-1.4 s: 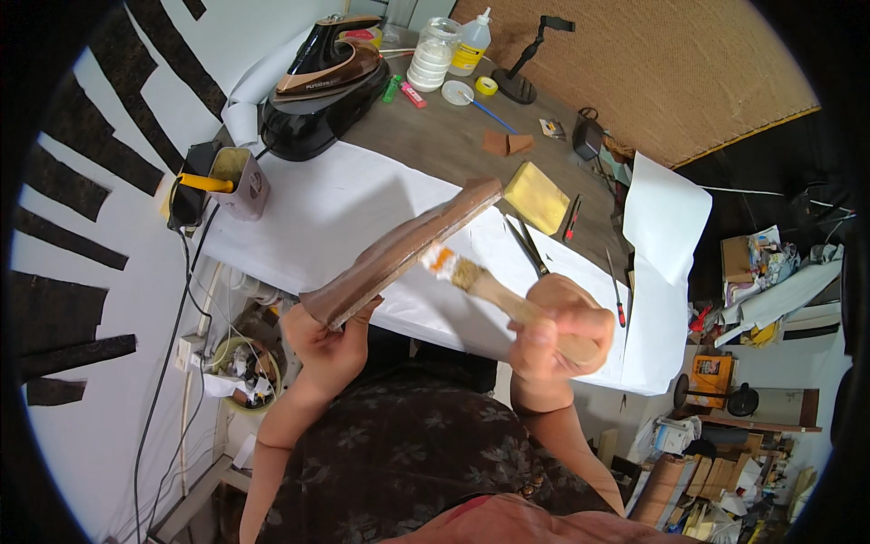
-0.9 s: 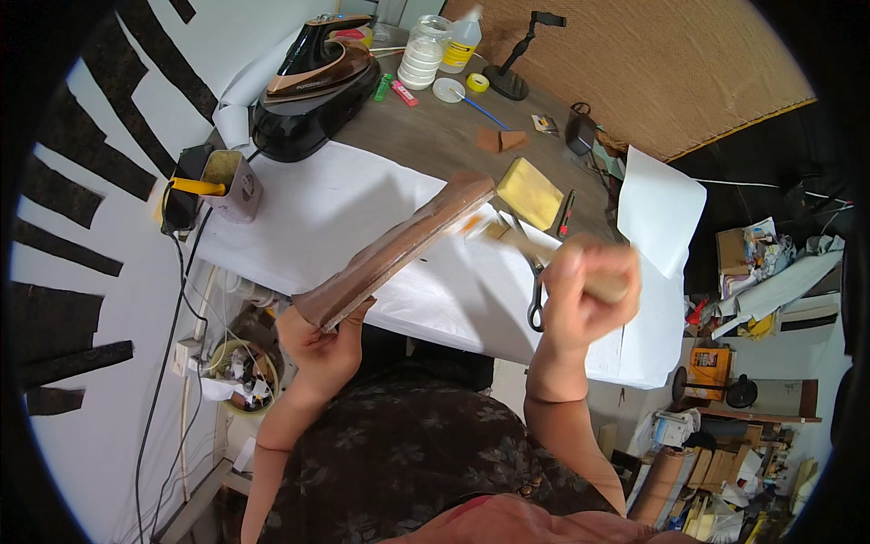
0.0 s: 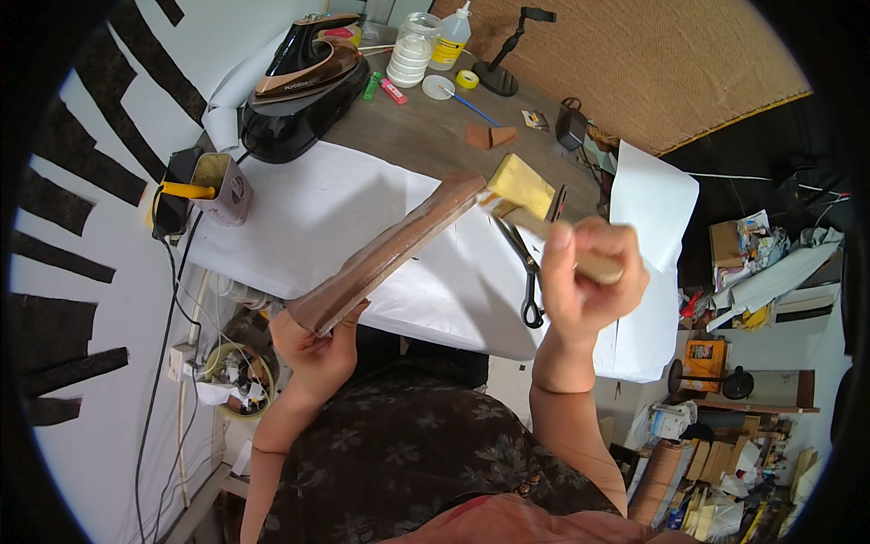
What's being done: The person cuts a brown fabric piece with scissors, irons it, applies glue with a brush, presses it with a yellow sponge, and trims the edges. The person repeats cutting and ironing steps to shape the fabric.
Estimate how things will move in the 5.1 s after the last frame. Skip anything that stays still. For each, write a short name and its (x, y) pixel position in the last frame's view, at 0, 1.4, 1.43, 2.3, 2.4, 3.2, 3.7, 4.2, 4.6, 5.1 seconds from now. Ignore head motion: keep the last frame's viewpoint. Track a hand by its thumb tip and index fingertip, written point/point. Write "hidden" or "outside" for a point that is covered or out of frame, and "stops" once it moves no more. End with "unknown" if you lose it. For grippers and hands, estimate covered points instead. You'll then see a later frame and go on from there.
wooden-handled glue brush: (544, 231) (406, 367) (401, 374) (391, 379) (383, 384) (382, 392) (384, 357) (415, 350) (501, 289) (433, 341)
left hand: (361, 303)/(349, 284) (371, 302)/(365, 287) (372, 303)/(365, 288) (364, 299)/(368, 289) (369, 297)/(371, 283) (384, 298)/(377, 282) (369, 302)/(372, 288) (375, 295)/(364, 293) (367, 295)/(359, 282) (362, 296)/(350, 281)
right hand: (549, 235)/(573, 255) (431, 376)/(459, 376) (428, 383)/(454, 382) (436, 396)/(453, 390) (430, 397)/(441, 396) (468, 405)/(487, 381) (475, 344)/(491, 326) (480, 350)/(500, 342) (536, 283)/(548, 293) (450, 358)/(482, 352)

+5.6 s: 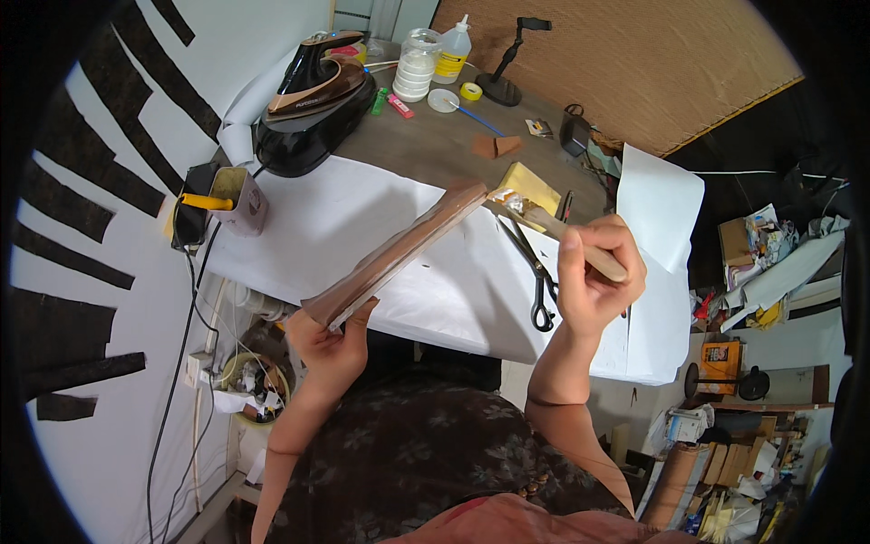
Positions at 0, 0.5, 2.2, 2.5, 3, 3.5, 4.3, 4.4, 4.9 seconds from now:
brown fabric-covered board: (397, 254) (393, 252) (392, 257) (384, 254) (371, 247) (399, 253) (382, 226) (384, 225) (406, 223)
wooden-handled glue brush: (551, 226) (568, 204) (576, 203) (480, 118) (450, 119) stops
yellow sponge: (530, 188) (530, 188) (530, 188) (530, 188) (530, 188) (530, 188) (529, 187) (564, 162) (514, 260)
left hand: (371, 300)/(359, 287) (361, 300)/(348, 293) (361, 305)/(346, 295) (352, 301)/(336, 289) (332, 293)/(319, 280) (334, 242)/(329, 223) (339, 251)/(323, 236) (341, 254)/(328, 238) (379, 269)/(377, 258)
right hand: (564, 231)/(576, 244) (594, 216)/(598, 226) (601, 209)/(600, 217) (487, 123)/(489, 119) (478, 112)/(477, 114) (466, 269)/(450, 250) (530, 190)/(549, 173) (554, 166)/(565, 158) (478, 302)/(535, 226)

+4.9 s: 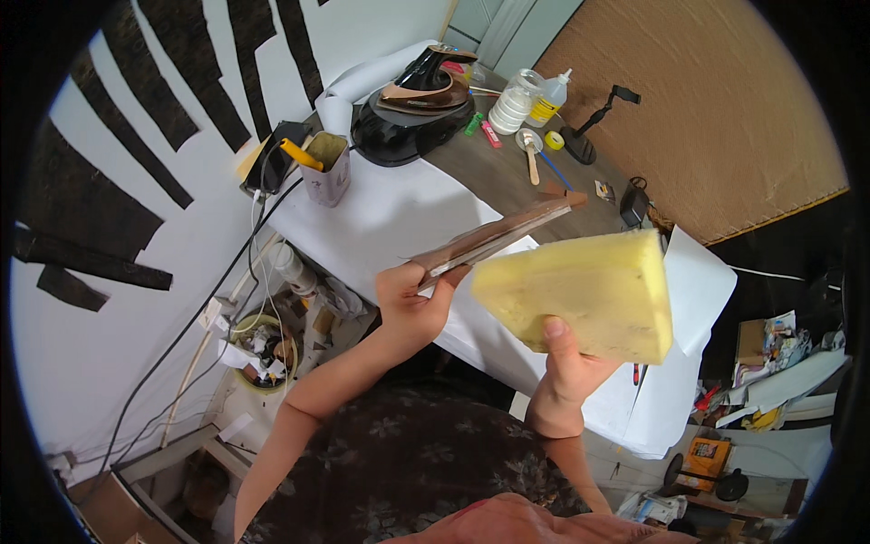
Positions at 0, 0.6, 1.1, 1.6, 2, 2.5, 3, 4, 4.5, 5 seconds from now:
brown fabric-covered board: (489, 238) (473, 269) (474, 275) (472, 278) (477, 277) (467, 283) (481, 277) (496, 267) (490, 274) (497, 267)
yellow sponge: (578, 295) (557, 288) (584, 276) (584, 290) (596, 274) (573, 251) (616, 241) (654, 239) (614, 251) (664, 239)
left hand: (453, 272)/(454, 261) (462, 296)/(470, 289) (470, 298)/(474, 280) (473, 298)/(477, 289) (477, 300)/(478, 283) (477, 301)/(474, 287) (479, 298)/(474, 280) (473, 297)/(469, 286) (469, 298)/(464, 288) (466, 298)/(459, 288)
right hand: (547, 320)/(604, 270) (539, 317)/(584, 269) (554, 308)/(604, 266) (564, 310)/(594, 273) (576, 305)/(601, 272) (571, 273)/(576, 253) (601, 260)/(612, 234) (621, 250)/(640, 228) (586, 272)/(602, 257) (628, 253)/(650, 243)

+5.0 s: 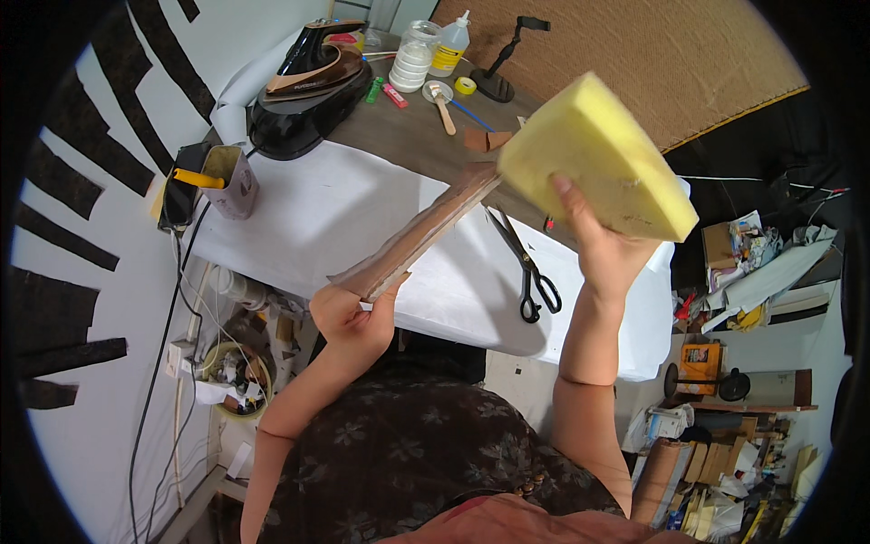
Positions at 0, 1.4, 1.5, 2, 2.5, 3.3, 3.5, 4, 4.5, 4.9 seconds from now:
brown fabric-covered board: (419, 234) (412, 219) (408, 214) (400, 211) (392, 211) (190, 187) (207, 165) (213, 135) (454, 118) (468, 169)
yellow sponge: (598, 160) (618, 160) (605, 164) (591, 159) (556, 189) stops
black and copper iron: (315, 64) (315, 64) (315, 64) (315, 64) (315, 64) (315, 64) (321, 56) (343, 15) (385, 268) (414, 320)
left hand: (394, 275)/(384, 267) (381, 266)/(370, 248) (381, 263)/(367, 246) (362, 255)/(351, 238) (314, 171)/(322, 155) (195, 249)/(187, 220) (179, 242)/(183, 206) (199, 217)/(185, 175) (396, 167)/(374, 95) (405, 215)/(377, 138)
right hand: (559, 184)/(583, 168) (601, 166)/(624, 153) (596, 166)/(619, 159) (591, 160)/(601, 156) (470, 212)/(452, 211) (419, 79)/(412, 106) (354, 35)/(325, 9) (360, 17)/outside (494, 157)/(466, 138) (534, 202)/(508, 177)

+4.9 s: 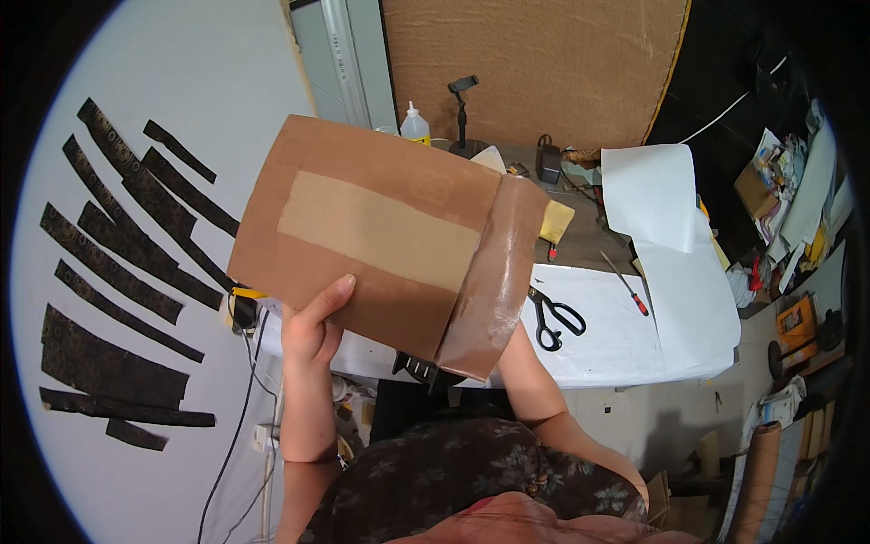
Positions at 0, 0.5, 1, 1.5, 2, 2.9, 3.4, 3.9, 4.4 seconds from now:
brown fabric-covered board: (385, 241) (355, 233) (338, 224) (332, 232) (342, 236) (336, 248) (334, 243) (341, 240) (341, 237)
black and copper iron: (424, 369) (507, 284) (502, 304) (508, 302) (412, 382) (488, 336) (532, 307) (543, 273) (552, 274)
left hand: (342, 284)/(324, 243) (334, 302)/(314, 257) (390, 306)/(371, 270) (389, 317)/(371, 279) (385, 316)/(369, 272) (394, 323)/(371, 280) (393, 319)/(378, 286) stops
right hand: (490, 241)/(459, 230) (519, 256)/(488, 250) (523, 262)/(498, 260) (533, 279)/(510, 269) (531, 275)/(502, 270) (553, 281)/(516, 273) (553, 296)/(523, 282) (556, 287)/(529, 274) (566, 290)/(542, 274)

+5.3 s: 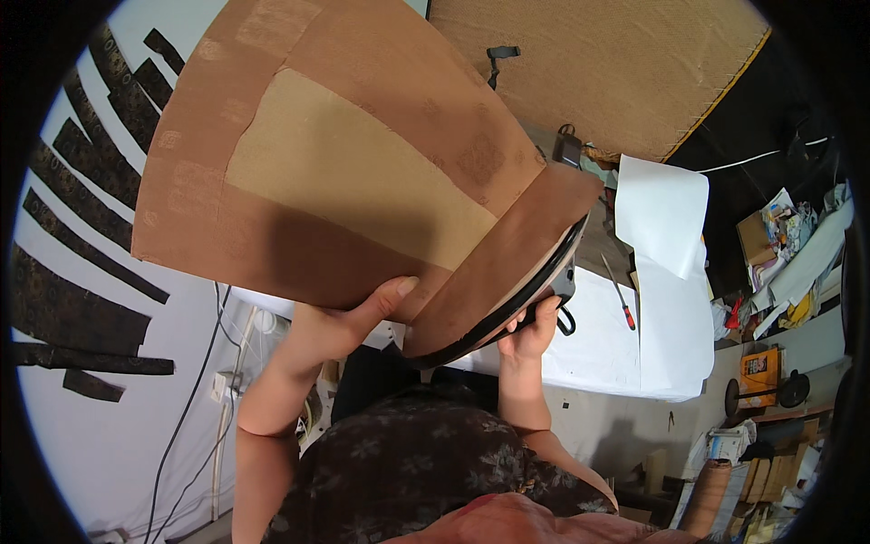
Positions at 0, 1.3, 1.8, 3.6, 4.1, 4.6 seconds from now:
brown fabric-covered board: (359, 177) (266, 307) (309, 207) (221, 304) (380, 294) (367, 277)
black and copper iron: (530, 292) (538, 236) (453, 242) (315, 129) (327, 138) (327, 138)
left hand: (403, 292)/(395, 250) (286, 294)/(284, 272) (330, 289)/(318, 240) (259, 331)/(253, 330) (369, 324)/(366, 315) (365, 322)/(363, 314)
right hand: (563, 295)/(537, 274) (577, 278)/(579, 255) (526, 233)/(495, 224) (343, 102)/(320, 88) (541, 336)/(550, 311) (545, 329)/(557, 302)

